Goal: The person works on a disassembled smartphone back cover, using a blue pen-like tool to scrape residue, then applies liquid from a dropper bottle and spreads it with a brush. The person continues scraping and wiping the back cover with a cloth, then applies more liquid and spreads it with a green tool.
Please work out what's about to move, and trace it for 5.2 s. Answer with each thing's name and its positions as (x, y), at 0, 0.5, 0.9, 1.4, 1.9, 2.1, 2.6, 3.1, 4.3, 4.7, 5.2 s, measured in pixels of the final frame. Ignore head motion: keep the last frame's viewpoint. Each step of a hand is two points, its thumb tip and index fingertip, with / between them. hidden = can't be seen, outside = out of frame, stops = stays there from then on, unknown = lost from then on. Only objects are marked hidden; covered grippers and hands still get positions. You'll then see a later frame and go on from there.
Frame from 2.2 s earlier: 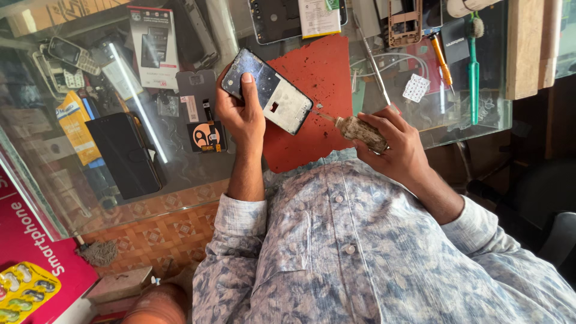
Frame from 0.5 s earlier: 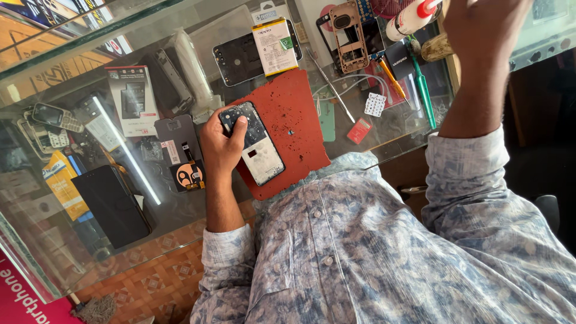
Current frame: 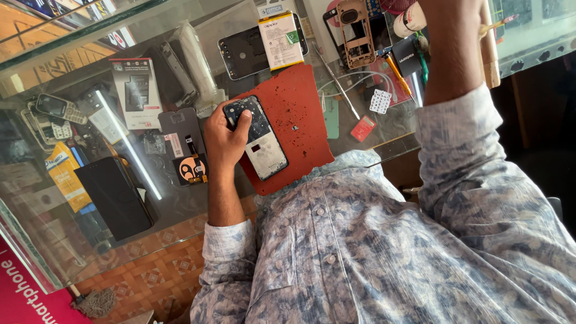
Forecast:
black and silver smartphone frame: (256, 138) (255, 140) (255, 141) (255, 141) (255, 141) (254, 140) (254, 140) (258, 139) (256, 140) (254, 138) (231, 138)
blue pen-like scraper tool: hidden hidden (266, 101) (267, 105) (259, 107) hidden hidden hidden hidden hidden (324, 110)
left hand: (247, 111)/(243, 104) (245, 113)/(241, 108) (244, 114)/(242, 108) (244, 114)/(242, 108) (243, 113)/(242, 106) (243, 113)/(242, 107) (242, 112)/(241, 105) (243, 111)/(239, 107) (242, 112)/(236, 104) (238, 112)/(233, 104) (219, 134)/(198, 133)

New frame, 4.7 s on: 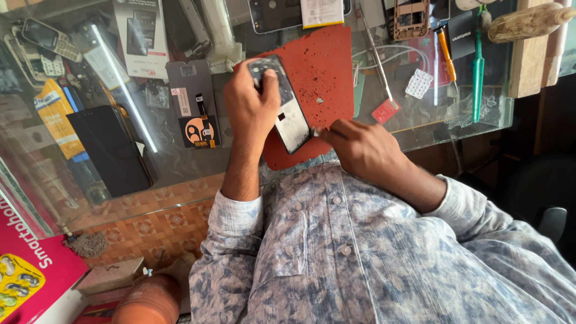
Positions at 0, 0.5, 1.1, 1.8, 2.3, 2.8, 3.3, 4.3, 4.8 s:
black and silver smartphone frame: (281, 104) (259, 100) (271, 123) (271, 119) (261, 109) (255, 97) (254, 95) (249, 93) (260, 101)
blue pen-like scraper tool: hidden (374, 85) (327, 98) (341, 123) (322, 104) (315, 102) (319, 95) (270, 92) (322, 94)
left hand: (268, 70)/(264, 61) (247, 93)/(223, 88) (261, 118)/(228, 105) (260, 118)/(231, 105) (245, 102)/(214, 83) (237, 88)/(210, 63) (239, 86)/(207, 61) (244, 86)/(220, 59) (244, 92)/(223, 68)
right hand: (339, 144)/(321, 131) (352, 105)/(344, 85) (317, 96)/(314, 92) (325, 117)/(326, 117) (309, 104)/(305, 92) (305, 103)/(300, 91) (304, 94)/(304, 87) (255, 96)/(249, 80) (308, 94)/(306, 86)

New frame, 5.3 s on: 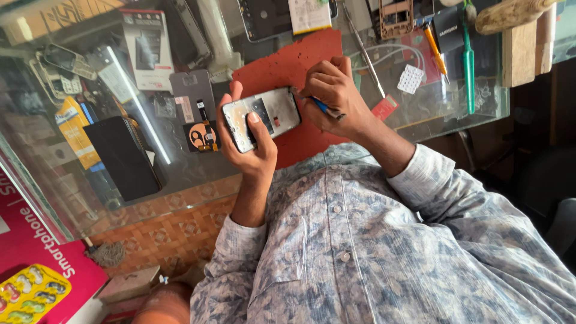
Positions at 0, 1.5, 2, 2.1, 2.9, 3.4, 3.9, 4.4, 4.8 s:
black and silver smartphone frame: (262, 118) (265, 121) (272, 104) (280, 107) (281, 109) (282, 106) stops
blue pen-like scraper tool: (320, 105) (326, 110) (296, 93) (291, 84) (294, 85) (286, 86) (294, 78) (287, 86) (289, 93)
left hand: (248, 114)/(224, 95) (258, 116)/(236, 97) (263, 79)/(248, 77) (271, 85)/(263, 83) (270, 80)/(265, 73) (269, 80)/(264, 77) (272, 76)/(266, 70) (272, 75)/(266, 71) (268, 78)/(264, 75)
right hand: (307, 105)/(308, 103) (314, 99)/(309, 99) (292, 95)/(283, 78) (287, 87)/(284, 71) (284, 81)/(283, 72) (281, 84)/(278, 74) (285, 80)/(283, 69) (279, 92)/(271, 79) (281, 94)/(274, 83)

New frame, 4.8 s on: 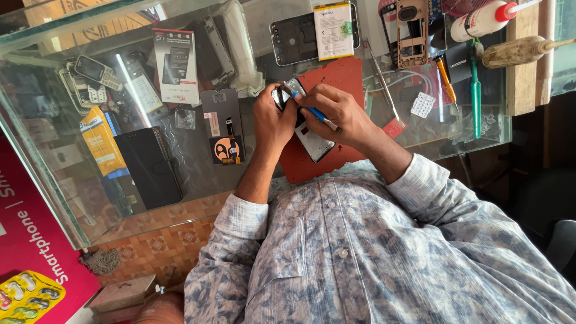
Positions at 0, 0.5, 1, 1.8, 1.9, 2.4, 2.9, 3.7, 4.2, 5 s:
black and silver smartphone frame: (303, 121) (304, 122) (302, 118) (302, 115) (301, 110) (292, 116) (293, 117) (288, 111) (310, 127) (304, 116)
blue pen-like scraper tool: (314, 112) (319, 104) (323, 100) (365, 154) (370, 152) (351, 129) (354, 128) (371, 132) (364, 114) (337, 104)
left hand: (293, 97)/(289, 94) (296, 95)/(291, 87) (296, 94)/(290, 88) (295, 89)/(289, 86) (292, 85)/(284, 82) (284, 107)/(270, 117) (286, 108)/(273, 117) (279, 106)/(263, 109) (302, 137)/(283, 112) (307, 116)/(288, 86)
right hand: (307, 113)/(302, 102) (309, 104)/(306, 95) (314, 100)/(315, 92) (355, 157)/(355, 152) (359, 151)/(360, 148) (338, 125)/(338, 119) (342, 126)/(342, 120) (362, 127)/(360, 123) (356, 118)/(356, 100) (327, 105)/(323, 90)

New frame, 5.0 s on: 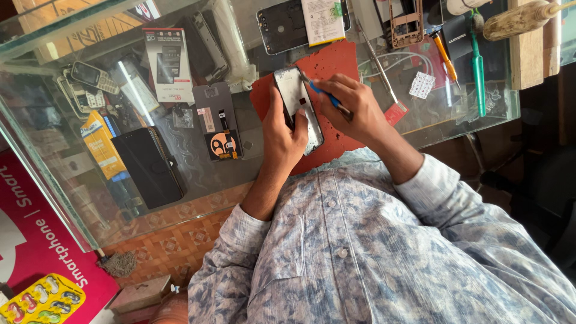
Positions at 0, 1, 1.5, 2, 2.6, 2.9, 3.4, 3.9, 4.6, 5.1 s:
black and silver smartphone frame: (299, 110) (299, 109) (300, 110) (299, 104) (298, 103) (297, 102) (299, 103) (299, 102) (282, 100) (272, 100)
stained brownish dropper bottle: (517, 21) (517, 21) (531, 21) (373, 93) (346, 98) (347, 99) (350, 98) (350, 97) (371, 144) (367, 153)
blue pen-like scraper tool: (328, 97) (434, 72) (416, 81) stops
left hand: (302, 111)/(280, 80) (301, 109)/(280, 78) (301, 110)/(279, 77) (300, 110)/(277, 74) (302, 112)/(281, 76) (301, 111)/(277, 76) (303, 111)/(282, 75) (303, 111)/(281, 74) (286, 109)/(251, 80) (278, 114)/(233, 88)
right hand: (321, 98)/(315, 82) (406, 101)/(410, 70) (516, 27)/(556, 17) (361, 101)/(374, 69) (339, 106)/(348, 76) (339, 109)/(347, 80) (342, 106)/(351, 76) (342, 107)/(351, 77) (360, 152)/(367, 125) (361, 162)/(363, 134)

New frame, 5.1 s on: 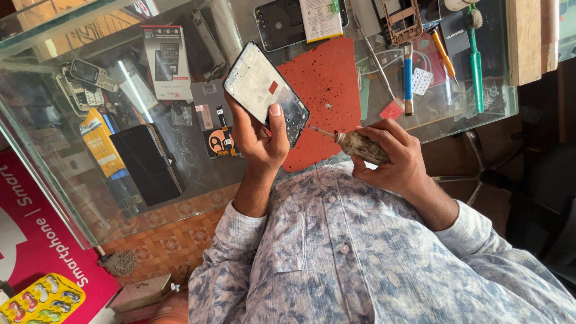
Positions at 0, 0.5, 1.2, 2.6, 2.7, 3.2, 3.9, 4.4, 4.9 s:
black and silver smartphone frame: (267, 95) (267, 94) (267, 95) (300, 118) (301, 116) (287, 103) stops
stained brownish dropper bottle: (363, 147) (365, 144) (366, 142) (375, 94) (389, 85) (527, 35) (517, 33) stops
left hand: (273, 109)/(228, 81) (273, 109)/(227, 82) (269, 97)/(234, 64) (298, 118)/(282, 74) (301, 118)/(285, 74) (290, 103)/(270, 66) (286, 103)/(270, 64) (286, 104)/(266, 65) (295, 99)/(253, 61)
right hand: (357, 156)/(359, 128) (358, 153)/(361, 124) (362, 149)/(361, 124) (369, 101)/(375, 73) (384, 90)/(389, 64) (522, 49)/(558, 26) (362, 79)/(371, 76) (369, 77)/(379, 75) (371, 79)/(379, 80)

